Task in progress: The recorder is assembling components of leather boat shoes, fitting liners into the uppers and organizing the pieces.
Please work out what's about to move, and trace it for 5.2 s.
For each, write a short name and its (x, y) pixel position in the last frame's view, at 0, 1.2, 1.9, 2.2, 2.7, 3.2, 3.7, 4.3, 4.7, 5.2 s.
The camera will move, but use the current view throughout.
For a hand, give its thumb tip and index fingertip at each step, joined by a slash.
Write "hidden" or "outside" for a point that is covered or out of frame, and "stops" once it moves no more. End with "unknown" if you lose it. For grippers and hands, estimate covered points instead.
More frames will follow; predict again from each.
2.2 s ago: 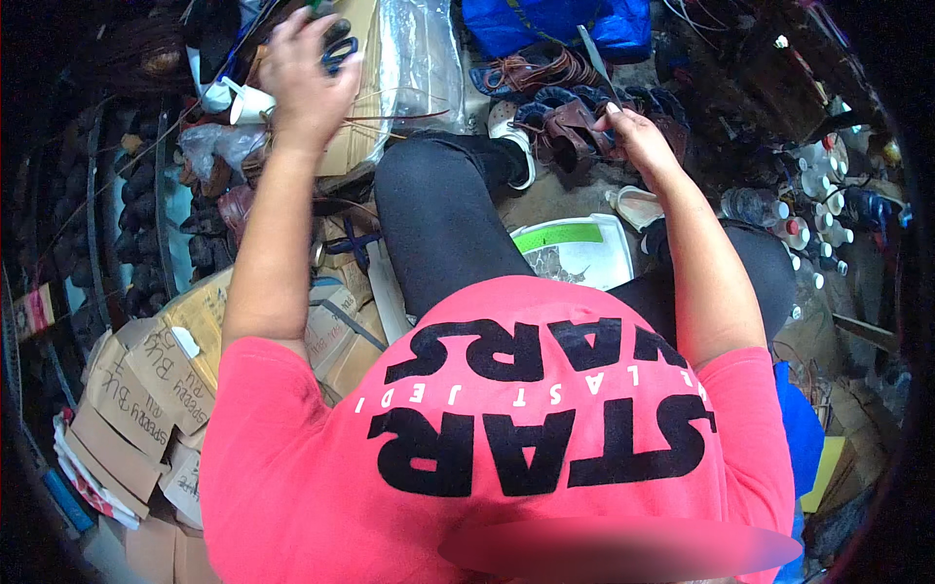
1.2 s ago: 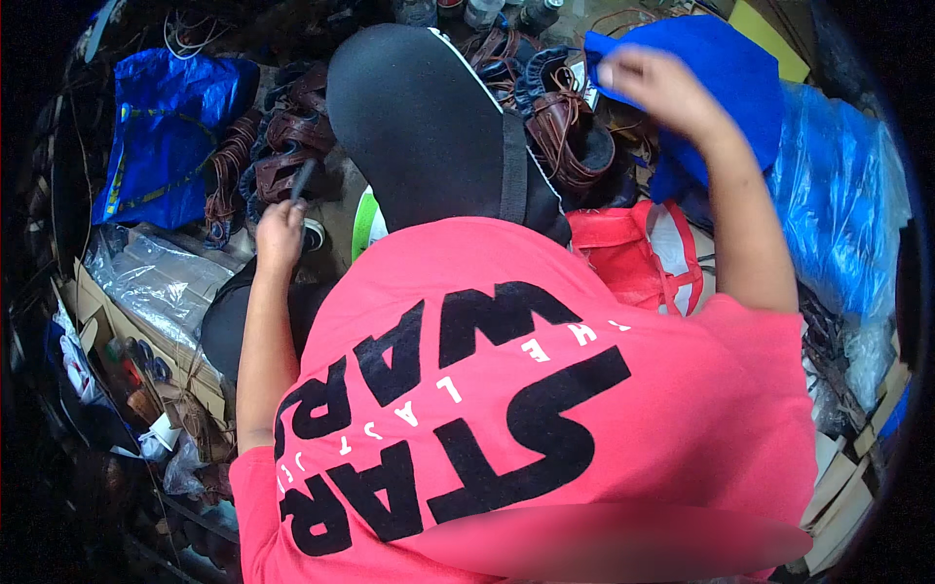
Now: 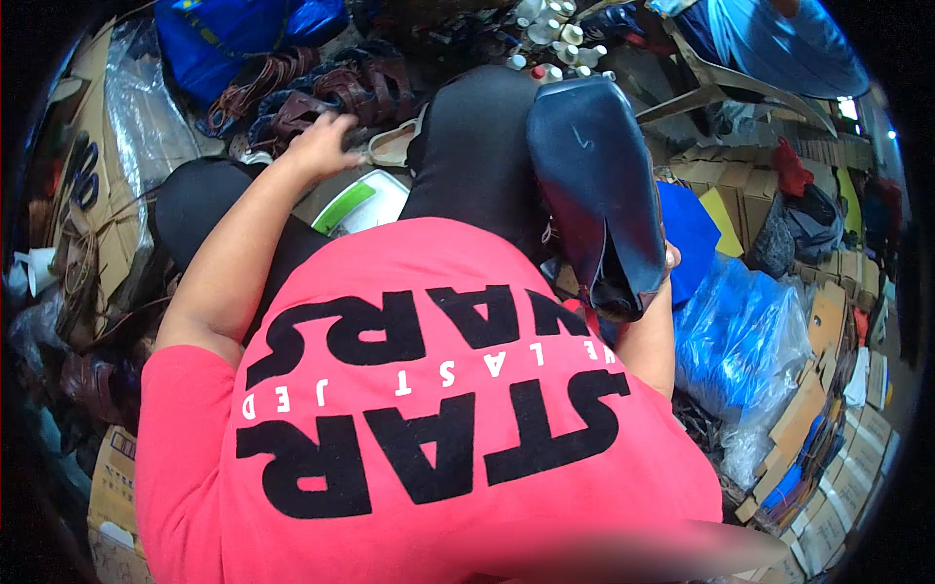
brown and navy shoe upper: (596, 190) outside outside (553, 81) (529, 145) (539, 130) (546, 132) (541, 129) (531, 130) (519, 124)
left hand: (356, 153)/(352, 120) outside/(473, 30) (490, 28)/outside (490, 133)/(553, 100) (489, 96)/(477, 32) (518, 85)/(478, 48) (545, 141)/(537, 39) (506, 239)/(509, 208) (487, 246)/(468, 226) (493, 211)/(483, 84)
right hand: (666, 231)/(613, 173) outside (641, 9)/outside (622, 65)/(568, 75) (543, 72)/(526, 67) (562, 70)/(554, 51) (572, 61)/(551, 44) (575, 64)/(554, 71) (553, 49)/(542, 66) (585, 37)/(546, 44)

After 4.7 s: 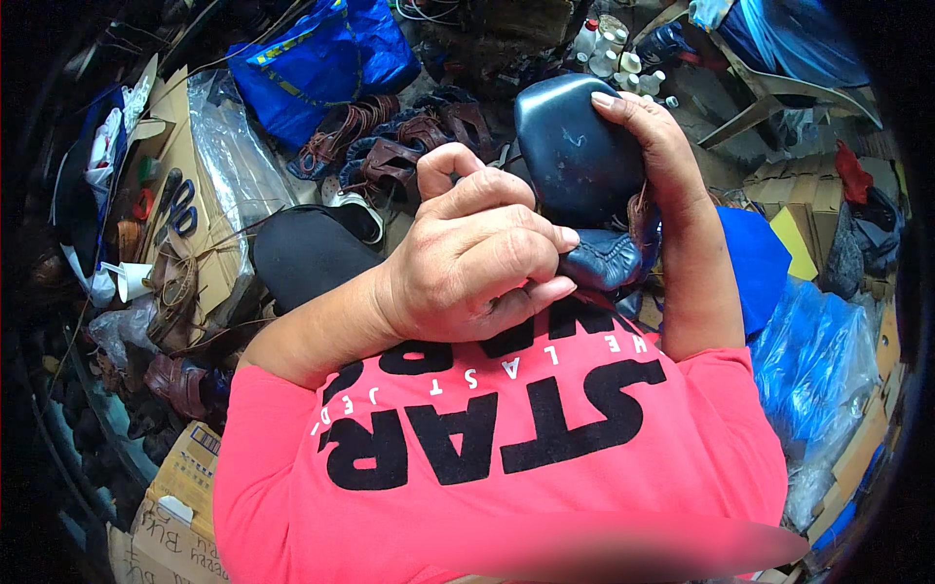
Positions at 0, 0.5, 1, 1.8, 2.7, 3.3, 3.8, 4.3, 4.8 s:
brown and navy shoe upper: (587, 182) (581, 174) (555, 68) (445, 103) (442, 181) (409, 188) (400, 185) (409, 182) (415, 177)
left hand: (553, 288)/(531, 274) (562, 256)/(547, 138) (466, 37)/(513, 39) (396, 194)/(386, 193) (390, 168)/(384, 173) (390, 173)/(390, 176) (392, 194)/(394, 201) (407, 180)/(410, 183) (415, 171)/(412, 185)
right hand: (602, 98)/(596, 114) (627, 82)/(597, 92) (699, 169)/(616, 119) (471, 44)/(456, 53) (427, 127)/(425, 151) (437, 163)/(412, 173) (424, 178)/(400, 180) (437, 167)/(426, 166) (419, 181)/(415, 179)

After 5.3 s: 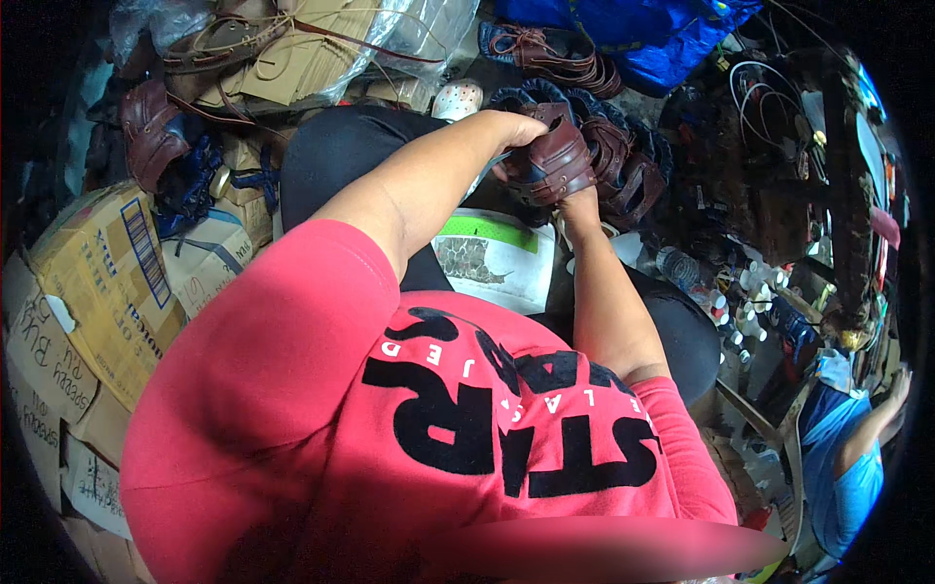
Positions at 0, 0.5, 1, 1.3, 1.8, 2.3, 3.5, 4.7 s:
flat metal strip tool: (484, 174) (491, 157) (499, 165) (504, 170) (513, 178) (548, 196) (515, 150) (467, 167)
brown and navy shoe upper: (552, 164) (548, 162) (570, 159) (540, 167) (478, 192) (493, 145) hidden (524, 130)
left hand: (558, 152)/(543, 168) (550, 147)/(535, 170) (539, 166)/(539, 138) (537, 185)/(549, 123) (492, 180)/(483, 156) (521, 135)/(533, 128) (546, 177)/(548, 171) (540, 191)/(540, 180)
right hand: (554, 169)/(556, 157) (547, 168)/(550, 154) (585, 159)/(570, 152) (569, 154)/(557, 142) (515, 191)/(519, 196) (531, 229)/(540, 235) (629, 217)/(632, 200) (657, 470)/(658, 442)

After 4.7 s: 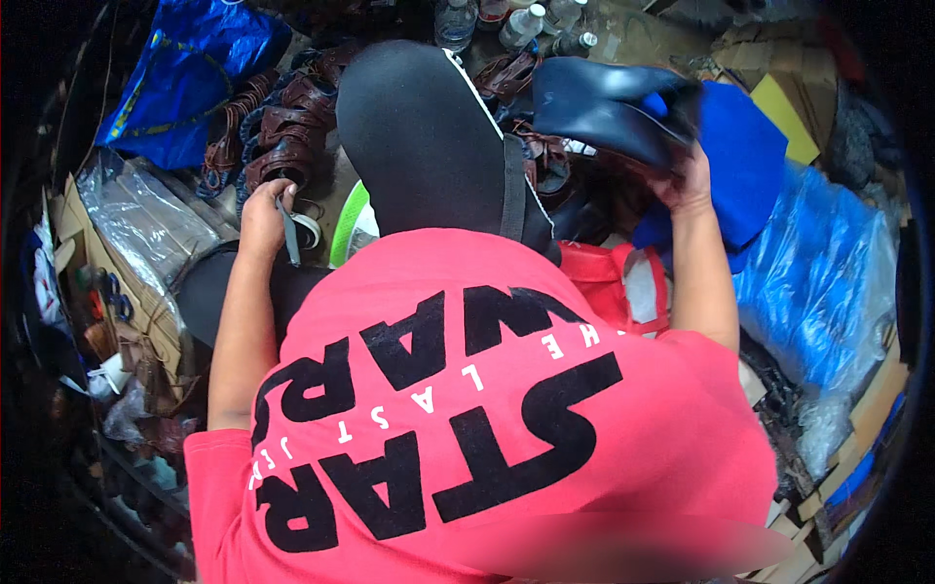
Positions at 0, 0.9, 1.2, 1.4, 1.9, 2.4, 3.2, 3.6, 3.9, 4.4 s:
flat metal strip tool: (288, 231) (310, 210) (316, 209) (321, 163) (282, 203) (282, 203) (282, 203) (282, 203) (292, 194) (306, 182)
brown and navy shoe upper: (614, 117) (651, 93) (654, 39) (594, 62) (503, 113) (488, 101) (514, 108) (411, 51) (329, 128) (356, 95)
left hand: (289, 187)/(286, 183) (306, 185)/(304, 171) (302, 183)/(305, 171) (314, 171)/(301, 141) (416, 81)/(423, 76) (391, 79)/(414, 76) (354, 180)/(349, 180) (229, 131)/(234, 132) (275, 168)/(268, 174) (339, 202)/(340, 208)
right hand: (687, 122)/(646, 105) (699, 98)/(658, 67) (680, 86)/(652, 62) (637, 70)/(603, 42) (664, 67)/(602, 50) (654, 55)/(577, 52) (637, 36)/(577, 25) outside (336, 49)/(315, 74) (383, 15)/(347, 39)

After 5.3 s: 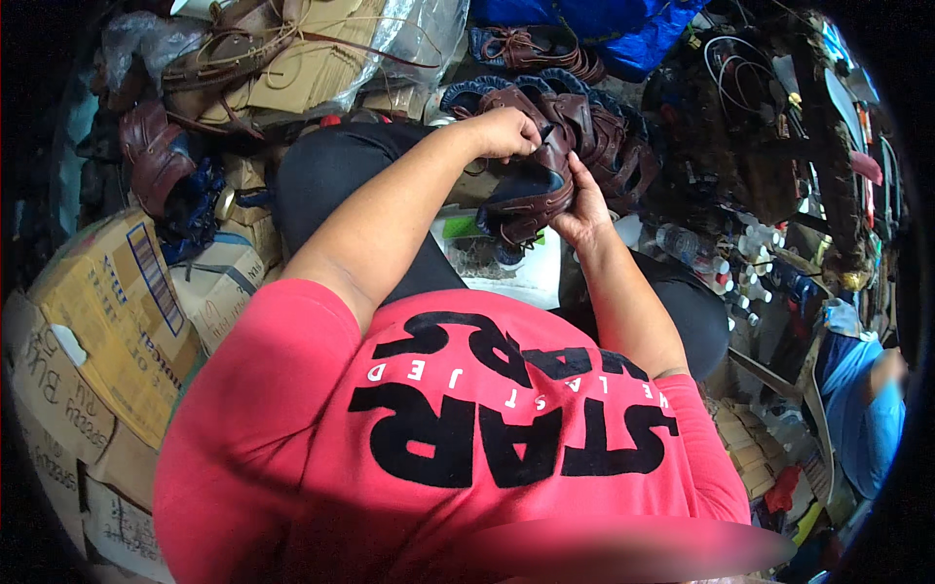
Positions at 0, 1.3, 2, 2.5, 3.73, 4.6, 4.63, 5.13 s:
flat metal strip tool: hidden hidden (519, 186) (525, 177) (510, 199) (503, 208) (504, 209) (506, 218)
brown and navy shoe upper: (529, 193) (538, 197) (476, 179) (499, 114) (487, 133) stops
left hand: (533, 153)/(534, 152) (530, 216)/(513, 164) (486, 171)/(475, 135) (504, 107)/(506, 90) (499, 168)/(488, 155) (489, 170)/(476, 154) (490, 170)/(477, 156) (494, 177)/(482, 163)
right hand: (575, 153)/(545, 154) (554, 170)/(541, 171) (519, 193)/(520, 197) (524, 205)/(523, 208) (603, 395)/(599, 397) (517, 414)/(513, 411) (515, 414)/(510, 411) (546, 379)/(543, 398)

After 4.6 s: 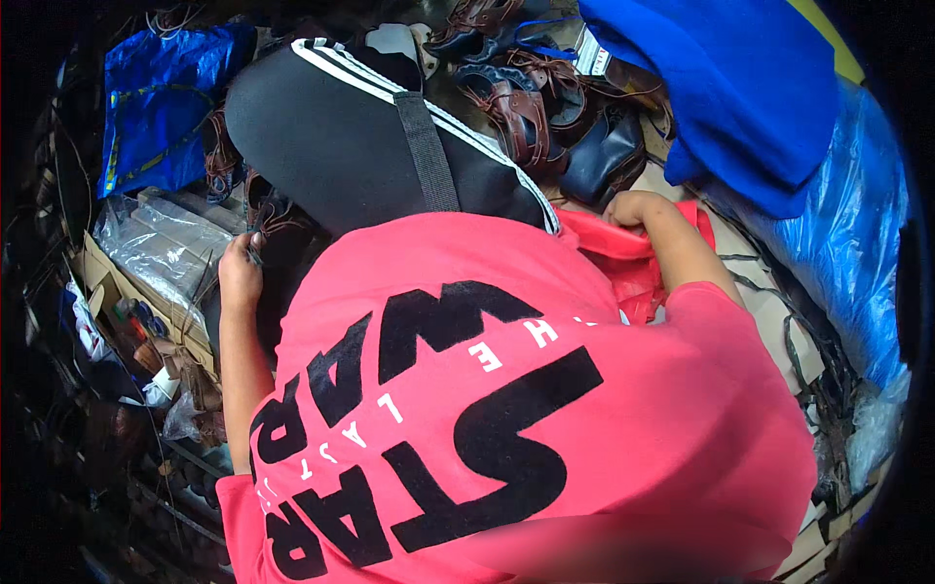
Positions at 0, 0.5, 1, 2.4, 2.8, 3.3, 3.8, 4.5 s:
flat metal strip tool: (254, 255) (263, 251) (271, 234) hidden hidden hidden hidden hidden
brown and navy shoe upper: (602, 158) (604, 149) (606, 164) (146, 270) (160, 146) (152, 119) (157, 123) (133, 232)
left hand: (257, 235)/(255, 237) (264, 231)/(261, 232) (279, 215)/(276, 212) (339, 222)/(226, 159) (263, 150)/(164, 91) (171, 168)/(183, 143) (269, 149)/(253, 132) (224, 234)/(199, 200)
right hand: (609, 222)/(605, 224) (592, 159)/(625, 170) (621, 177)/(625, 181) (350, 213)/(238, 126) outside outside outside (438, 2)/outside

